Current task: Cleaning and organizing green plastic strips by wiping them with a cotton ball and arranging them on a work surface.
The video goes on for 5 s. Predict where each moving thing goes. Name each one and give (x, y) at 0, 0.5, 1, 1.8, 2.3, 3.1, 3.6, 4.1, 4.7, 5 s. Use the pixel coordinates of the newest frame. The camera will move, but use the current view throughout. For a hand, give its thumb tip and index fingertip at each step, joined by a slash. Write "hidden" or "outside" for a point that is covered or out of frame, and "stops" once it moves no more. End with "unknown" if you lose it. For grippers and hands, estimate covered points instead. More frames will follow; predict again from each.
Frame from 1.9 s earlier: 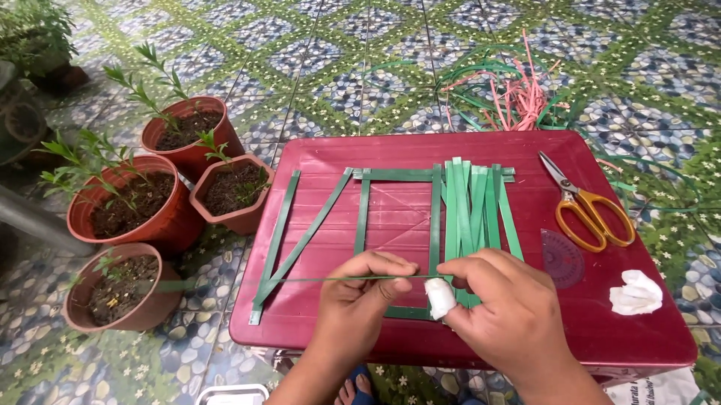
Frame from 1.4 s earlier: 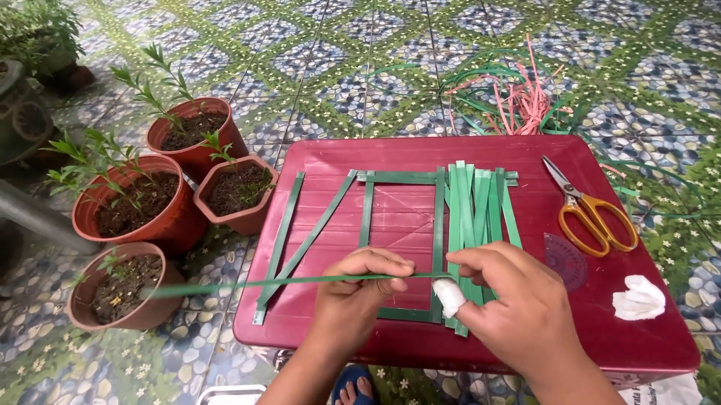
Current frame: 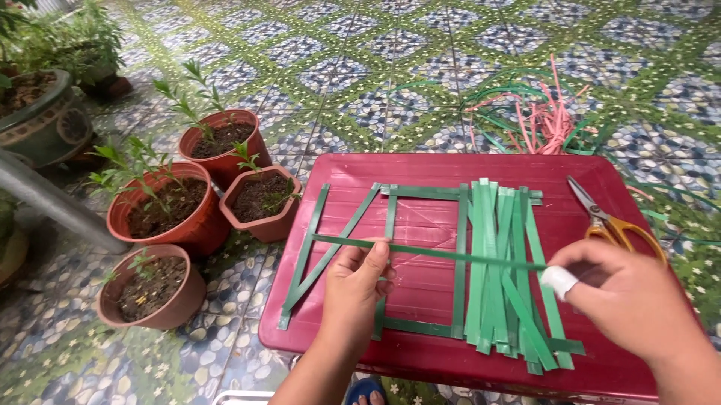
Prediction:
green plastic strip: (428, 252) (391, 228) (406, 225) (416, 228) (417, 228) (424, 221) (436, 223) (365, 227) (321, 267) (321, 268)
clear plastic protractor: (587, 280) (587, 280) (587, 280) (566, 289) (569, 292) (528, 254) (458, 290) (528, 280) (572, 304) (572, 304)
left hand: (382, 243)/(384, 252) (407, 262)/(422, 267) (415, 263)/(436, 259) (424, 276)/(434, 261) (423, 279)/(433, 262) (428, 281)/(435, 260) (436, 288)/(447, 260) (425, 278)/(413, 270) (413, 270)/(425, 262) (427, 282)/(417, 269)
right hand: (550, 283)/(551, 275) (555, 269)/(554, 265) (573, 290)/(603, 274) (571, 293)/(591, 291) (577, 298)/(593, 281) (525, 272)/(518, 257) (451, 300)/(444, 283) (533, 291)/(526, 263) (622, 257)/(630, 240) (613, 253)/(625, 251)

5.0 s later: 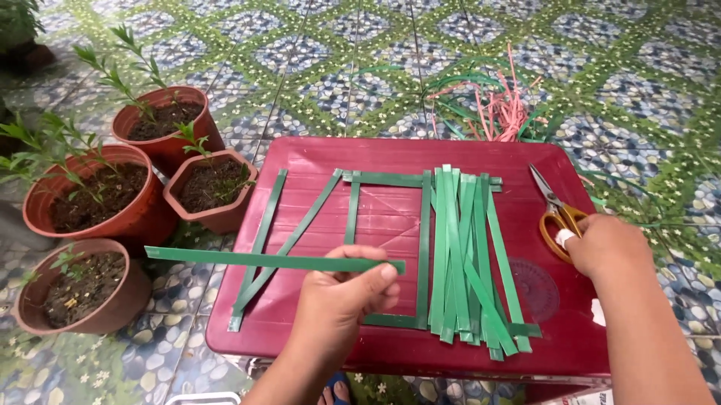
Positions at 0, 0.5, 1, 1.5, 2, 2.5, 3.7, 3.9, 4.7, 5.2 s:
green plastic strip: (276, 261) (244, 267) (242, 277) (257, 279) (257, 278) (258, 279) (422, 261) (440, 275) (364, 317) (377, 298)
yellow-handled scissors: (561, 214) (469, 244) (398, 301) (391, 292) (393, 292) (392, 290) (495, 237) (486, 244) (401, 301) (494, 237)
left hand: (393, 272)/(381, 259) (357, 249)/(361, 239) (360, 251)/(362, 243) (369, 258)/(372, 248) (368, 262)/(370, 249) (368, 263)/(368, 250) (434, 365)/(443, 358) (422, 367)/(433, 361) (366, 259)/(370, 247) (363, 255)/(371, 265)
right hand: (567, 236)/(577, 233) (468, 239)/(452, 262) (394, 335)/(389, 313) (380, 338)/(385, 295) (385, 347)/(385, 294) (382, 342)/(384, 302) (454, 282)/(458, 263) (424, 290)/(450, 276) (384, 349)/(393, 328) (470, 266)/(489, 262)

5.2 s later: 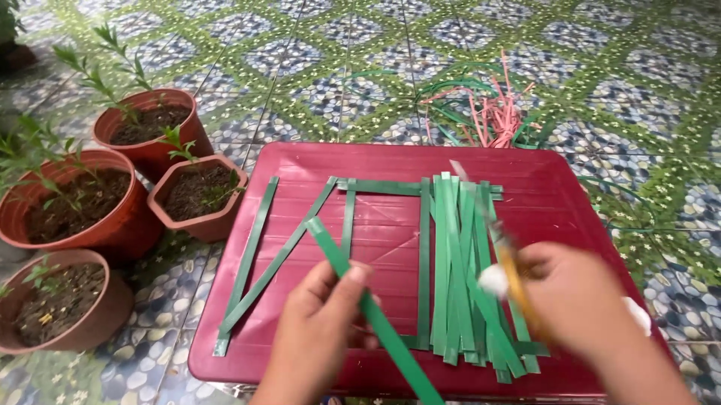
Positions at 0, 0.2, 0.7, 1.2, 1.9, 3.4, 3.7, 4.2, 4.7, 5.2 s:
green plastic strip: (377, 321) (376, 322) (385, 307) (367, 344) (351, 306) (362, 261) (380, 252) (405, 221) (409, 218) (414, 213)
clear plastic protractor: (538, 302) (538, 302) (538, 302) (535, 298) (395, 364) (388, 332) (389, 338) (420, 304) stops
yellow-handled scissors: (505, 253) (566, 226) (567, 227) (572, 233) stops
left hand: (362, 273)/(370, 284) (349, 261)/(360, 264) (334, 256)/(338, 247) (363, 283)/(354, 266) (353, 270)/(368, 252) (386, 289)/(388, 268) (383, 288)/(379, 263) (398, 307)/(408, 282) (396, 313)/(399, 274) (399, 315)/(406, 281)
right hand: (475, 281)/(495, 276) (560, 255)/(572, 260) (576, 248)/(583, 240) (535, 304)/(553, 278) (402, 364)/(389, 370) (392, 341)/(394, 337) (393, 347)/(383, 348) (417, 315)/(399, 294) (410, 324)/(394, 286) (407, 321)/(395, 296)

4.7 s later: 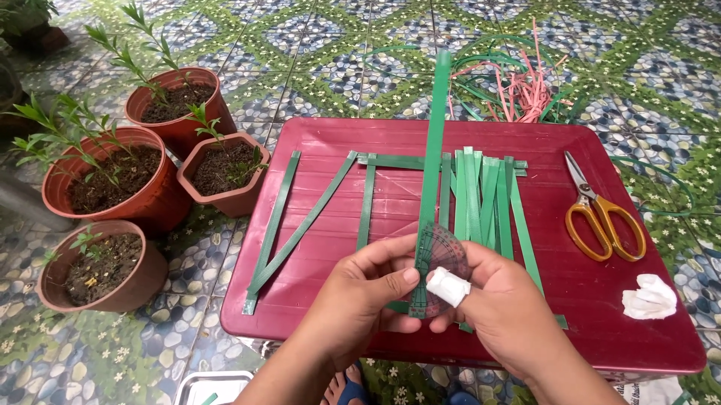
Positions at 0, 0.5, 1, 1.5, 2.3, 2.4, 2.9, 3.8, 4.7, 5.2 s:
green plastic strip: (430, 186) (435, 181) (432, 181) (430, 181) (433, 179) (433, 180) (431, 181) (395, 196) (404, 200) (450, 229)
clear plastic protractor: (438, 270) (441, 272) (439, 274) (440, 275) (441, 278) (441, 279) (442, 276) (424, 290) (457, 263) (467, 248)
left hand: (416, 274)/(419, 241) (419, 277)/(426, 247) (419, 278)/(427, 249) (422, 281)/(427, 241) (422, 281)/(430, 244) (421, 281)/(429, 244) (422, 280)/(429, 243) (392, 261)/(417, 249) (393, 264)/(402, 276) (419, 294)/(411, 316)
right hand: (428, 287)/(414, 252) (426, 283)/(415, 261) (429, 287)/(418, 270) (428, 285)/(417, 271) (427, 286)/(415, 272) (428, 285)/(416, 273) (427, 284)/(417, 269) (410, 298)/(406, 300) (441, 273)/(435, 256) (452, 253)/(450, 251)

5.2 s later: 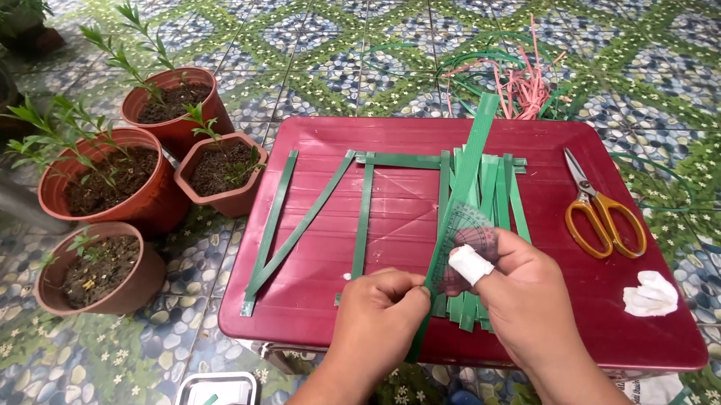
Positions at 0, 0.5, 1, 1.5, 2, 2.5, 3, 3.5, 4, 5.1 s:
green plastic strip: (449, 228) (449, 230) (450, 235) (450, 235) (449, 237) (403, 278) (394, 282) (409, 302) (425, 306) (432, 304)
clear plastic protractor: (466, 247) (466, 247) (463, 247) (463, 248) (463, 249) (422, 283) (414, 291) (473, 243) (461, 248) (471, 241)
left hand: (418, 295)/(411, 318) (423, 293)/(420, 316) (424, 293)/(425, 312) (423, 294)/(436, 302) (423, 296)/(436, 306) (394, 255)/(409, 256) (384, 261)/(409, 257) (406, 286)/(407, 312) (421, 296)/(421, 318) (428, 295)/(442, 302)
right hand: (452, 253)/(450, 251) (452, 252)/(448, 250) (449, 253)/(444, 253) (451, 255)/(446, 252) (451, 256)/(444, 250) (402, 291)/(396, 281) (399, 300)/(388, 278) (460, 253)/(454, 238) (451, 253)/(446, 243) (462, 251)/(460, 234)

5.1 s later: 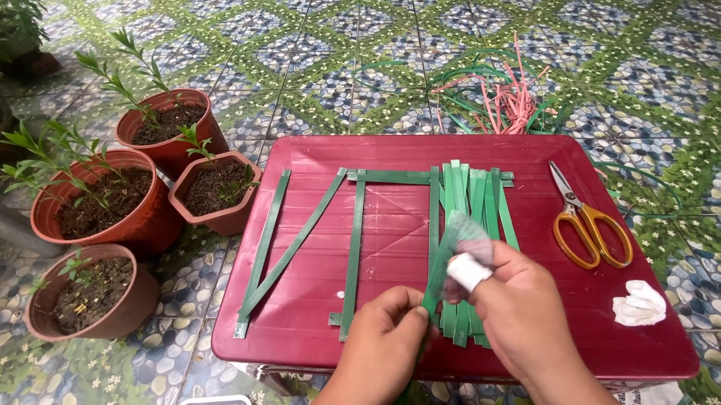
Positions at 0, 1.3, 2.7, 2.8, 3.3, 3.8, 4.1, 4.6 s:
green plastic strip: (425, 321) (428, 342) (496, 238) (499, 220) (529, 213) (496, 216) (505, 221) (510, 221)
clear plastic protractor: (461, 256) hidden (563, 277) (563, 277) (563, 277) (563, 277) (563, 277) hidden
left hand: (421, 311)/(435, 318) (447, 317)/(475, 363) (424, 310)/(441, 331) (422, 308)/(434, 328) (408, 284)/(435, 307) (417, 300)/(412, 316) (421, 311)/(415, 321) (416, 313)/(407, 325)
right hand: (453, 267)/(450, 250) (480, 264)/(472, 247) (472, 269)/(458, 257) (437, 303)/(426, 293) (438, 284)/(445, 290) (464, 293)/(449, 274) (450, 268)/(455, 275) (479, 258)/(465, 250)

